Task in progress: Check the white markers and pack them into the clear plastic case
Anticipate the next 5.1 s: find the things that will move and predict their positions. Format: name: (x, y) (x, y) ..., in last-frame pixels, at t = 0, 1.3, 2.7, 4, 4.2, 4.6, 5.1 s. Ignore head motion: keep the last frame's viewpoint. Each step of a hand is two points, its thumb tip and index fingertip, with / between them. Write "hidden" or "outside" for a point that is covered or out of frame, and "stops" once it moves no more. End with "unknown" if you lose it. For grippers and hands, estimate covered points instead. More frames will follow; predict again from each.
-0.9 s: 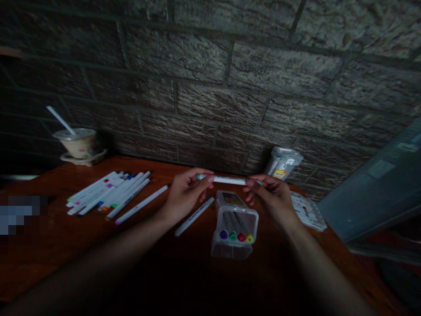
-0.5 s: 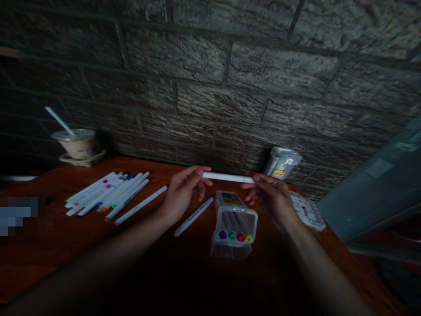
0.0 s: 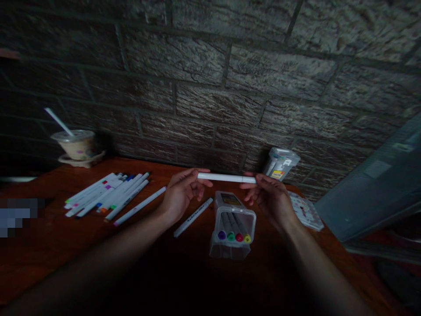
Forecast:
left hand: (200, 171)/(209, 172) (218, 185)/(211, 184) (205, 173)/(211, 172) (207, 173)/(211, 174) (210, 176)/(212, 175) (216, 185)/(213, 182) (217, 185)/(215, 183)
right hand: (254, 176)/(246, 175) (240, 186)/(245, 185) (252, 177)/(245, 177) (252, 176)/(245, 176) (252, 176)/(245, 177) (243, 182)/(244, 182) (240, 184)/(241, 183)

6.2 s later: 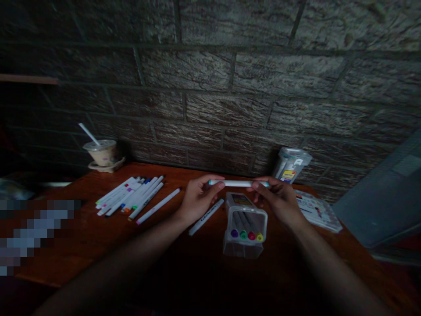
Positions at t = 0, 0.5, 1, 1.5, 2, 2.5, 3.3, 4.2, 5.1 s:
left hand: (226, 184)/(226, 181) (219, 177)/(223, 175) (214, 174)/(220, 173) (214, 174)/(220, 173) (222, 178)/(223, 178) (228, 186)/(224, 184) (223, 180)/(224, 178) (215, 175)/(220, 172) (213, 175)/(219, 172)
right hand: (252, 183)/(252, 183) (259, 179)/(252, 180) (262, 177)/(252, 177) (263, 176)/(253, 178) (259, 178)/(254, 178) (250, 185)/(254, 182) (255, 181)/(254, 183) (262, 177)/(253, 176) (263, 176)/(255, 176)

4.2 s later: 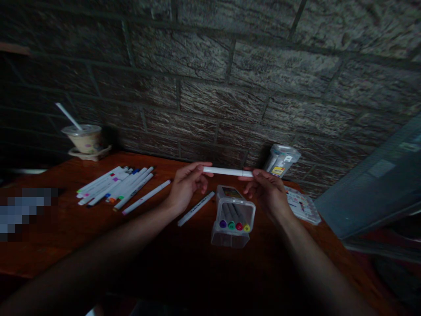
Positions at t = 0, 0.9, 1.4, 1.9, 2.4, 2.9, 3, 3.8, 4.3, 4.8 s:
left hand: (206, 166)/(211, 165) (204, 166)/(211, 164) (214, 172)/(215, 169) (218, 178)/(215, 176) (217, 177)/(214, 174) (215, 172)/(214, 170) (213, 171)/(213, 168) (205, 165)/(211, 166) (207, 165)/(213, 166) (214, 171)/(213, 172)
right hand: (252, 170)/(244, 170) (254, 170)/(246, 170) (245, 175)/(245, 173) (239, 179)/(244, 177) (239, 179)/(244, 177) (245, 175)/(245, 175) (246, 174)/(245, 175) (253, 170)/(244, 170) (255, 168)/(247, 170) (247, 173)/(247, 172)

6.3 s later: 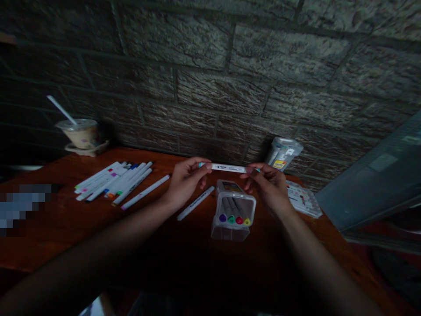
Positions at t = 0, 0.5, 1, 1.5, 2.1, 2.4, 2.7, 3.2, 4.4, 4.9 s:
white marker with turquoise ends: (229, 168) (228, 164) (228, 164) (228, 162) (226, 165) (226, 166) (226, 168) (226, 166) (260, 181) (260, 182)
left hand: (214, 166)/(212, 165) (208, 161)/(212, 160) (205, 159)/(211, 159) (202, 157)/(210, 157) (215, 165)/(215, 158) (217, 168)/(217, 159) (219, 172)/(219, 161) (219, 168)/(217, 162) (258, 187)/(268, 177) (258, 187)/(267, 177)
right hand: (247, 169)/(246, 168) (253, 164)/(247, 164) (256, 162)/(247, 162) (257, 162)/(247, 163) (240, 175)/(241, 167) (239, 176)/(240, 169) (238, 178)/(240, 170) (240, 177)/(238, 171) (247, 175)/(244, 169) (247, 176)/(244, 170)

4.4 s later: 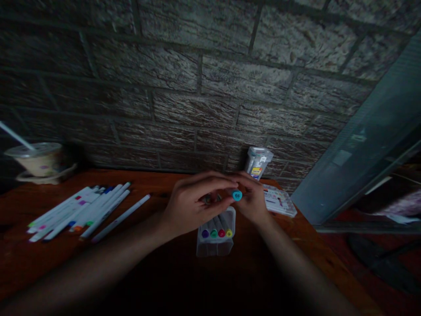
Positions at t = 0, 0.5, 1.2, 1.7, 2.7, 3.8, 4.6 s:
white marker with turquoise ends: (236, 192) (235, 193) (216, 169) (234, 195) (231, 193) (222, 168) (218, 170)
left hand: (233, 199)/(239, 189) (232, 199)/(238, 189) (214, 161)/(212, 161) (233, 201)/(239, 192) (230, 198)/(235, 188) (203, 173)/(207, 167) (215, 177)/(209, 172)
right hand: (225, 186)/(222, 181) (225, 187)/(222, 182) (222, 187)/(221, 183) (226, 188)/(221, 180) (225, 187)/(222, 181) (230, 171)/(231, 165) (217, 177)/(201, 163)

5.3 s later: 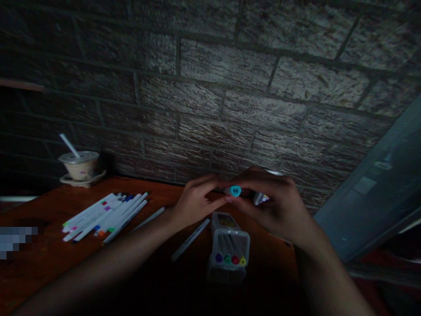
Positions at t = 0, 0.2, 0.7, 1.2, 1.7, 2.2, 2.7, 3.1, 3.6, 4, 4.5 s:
white marker with turquoise ends: (232, 190) (232, 199) (231, 198) (232, 200) (233, 200) (232, 200) (231, 196) (230, 196) (231, 199) (231, 201) (232, 203)
right hand: (230, 198)/(222, 194) (229, 206)/(222, 194) (233, 207)/(222, 194) (235, 206)/(226, 198) (235, 206)/(227, 202) (234, 207)/(224, 199) (236, 207)/(222, 194) (235, 207)/(221, 196) (235, 206)/(219, 197) (234, 208)/(221, 200) (235, 208)/(222, 201)

